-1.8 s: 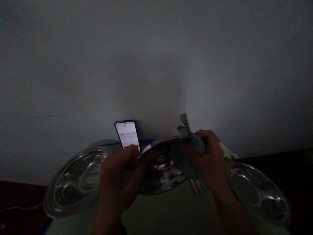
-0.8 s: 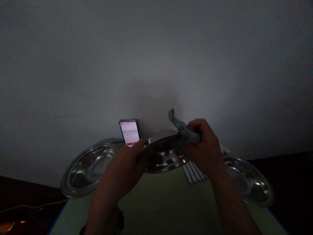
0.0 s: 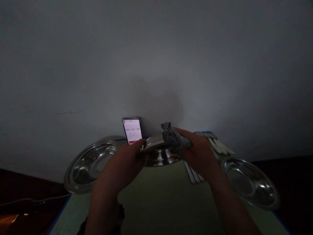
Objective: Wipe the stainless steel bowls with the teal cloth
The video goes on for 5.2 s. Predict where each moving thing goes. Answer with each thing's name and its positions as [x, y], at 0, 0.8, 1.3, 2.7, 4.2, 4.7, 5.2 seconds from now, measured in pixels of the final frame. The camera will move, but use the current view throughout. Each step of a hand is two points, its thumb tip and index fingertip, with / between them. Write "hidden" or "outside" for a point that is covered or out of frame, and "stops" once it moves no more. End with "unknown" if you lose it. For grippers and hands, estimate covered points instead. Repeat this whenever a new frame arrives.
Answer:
stainless steel bowl: [160, 150] [160, 160] [150, 130] [145, 139] [164, 145] [154, 141] [163, 141]
teal cloth: [175, 138] [179, 144] [176, 140] [185, 132] [166, 130] [180, 132] [159, 139]
right hand: [179, 145]/[167, 128] [175, 144]/[174, 149] [175, 131]/[173, 133] [195, 128]/[190, 124] [162, 138]/[170, 129] [190, 126]/[181, 124] [170, 139]/[162, 124]

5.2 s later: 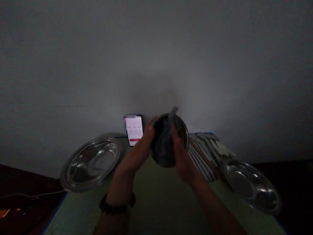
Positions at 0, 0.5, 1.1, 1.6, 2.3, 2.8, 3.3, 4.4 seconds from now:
stainless steel bowl: [169, 140] [161, 132] [174, 151] [164, 151] [177, 160] [176, 185] [162, 175] [162, 173]
teal cloth: [167, 138] [160, 149] [178, 139] [176, 141] [181, 136] [177, 162] [161, 154] [159, 156]
left hand: [153, 127]/[159, 120] [148, 122]/[150, 119] [166, 134]/[169, 127] [153, 128]/[160, 124] [171, 141]/[175, 127] [162, 172]/[164, 156] [149, 166]/[150, 155] [151, 166]/[154, 157]
right hand: [179, 139]/[169, 123] [161, 156]/[149, 144] [177, 144]/[184, 120] [184, 145]/[177, 140] [180, 137]/[188, 131] [182, 159]/[170, 154] [162, 152]/[163, 148] [165, 152]/[161, 145]

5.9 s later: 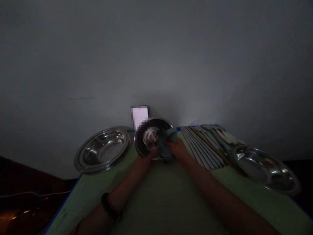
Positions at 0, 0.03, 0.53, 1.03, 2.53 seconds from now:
stainless steel bowl: [154, 138] [154, 138] [168, 153] [155, 140] [158, 144]
teal cloth: [166, 145] [167, 145] [171, 136] [172, 139] [191, 134]
left hand: [157, 147]/[156, 142] [157, 147]/[156, 142] [164, 159]/[161, 149] [159, 151]/[156, 144] [146, 140]/[151, 138]
right hand: [164, 139]/[162, 138] [165, 139]/[163, 139] [176, 137]/[168, 134] [169, 136]/[166, 133] [176, 133]/[177, 131]

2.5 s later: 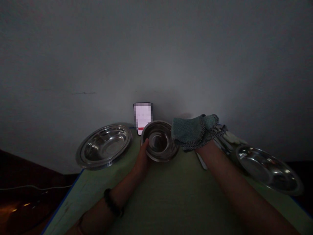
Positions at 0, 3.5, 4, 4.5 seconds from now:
stainless steel bowl: [159, 141] hidden [161, 154] [158, 156]
teal cloth: [193, 132] [154, 151] [161, 141] [168, 158]
right hand: [178, 131]/[178, 129] [163, 162]/[158, 145] [161, 136]/[158, 133] [170, 156]/[175, 139]

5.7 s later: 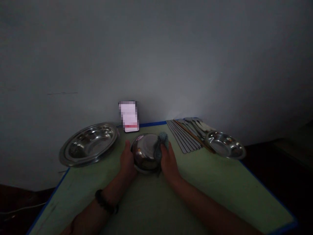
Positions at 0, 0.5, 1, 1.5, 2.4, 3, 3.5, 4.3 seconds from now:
stainless steel bowl: [147, 153] [150, 124] [176, 138] [182, 141] [200, 143] [222, 147] hidden hidden
teal cloth: [161, 148] [160, 173] [160, 173] [160, 173] [160, 173] [160, 173] [160, 173] [139, 185]
small stainless steel bowl: [225, 145] [225, 145] [225, 145] [221, 142] [201, 139] [222, 143] [225, 147] [225, 147]
left hand: [130, 141]/[138, 144] [147, 135]/[144, 139] [167, 139]/[156, 117] [171, 132]/[172, 130] [175, 130]/[181, 129] [178, 144]/[179, 143] [147, 135]/[145, 129] [92, 142]/[96, 142]
right hand: [163, 143]/[162, 137] [164, 160]/[162, 142] [188, 135]/[182, 130] [229, 136]/[230, 137] [207, 128]/[206, 131] [229, 137]/[231, 141] [178, 136]/[175, 130] [143, 161]/[139, 156]

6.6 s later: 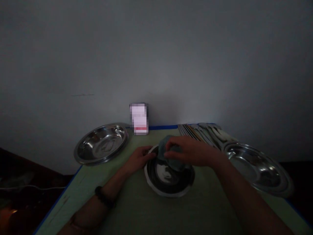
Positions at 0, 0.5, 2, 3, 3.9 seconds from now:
teal cloth: [173, 153] [162, 157] [169, 145] [170, 140] [172, 136]
wide stainless steel bowl: [169, 172] [163, 177] [154, 143] [157, 140] [157, 144]
left hand: [158, 155]/[161, 153] [153, 157]/[157, 153] [146, 147]/[144, 137] [146, 145]/[148, 138] [149, 143]/[152, 141]
right hand: [167, 153]/[167, 150] [162, 155]/[163, 148] [163, 140]/[161, 142] [169, 142]/[165, 132] [167, 138]/[172, 130]

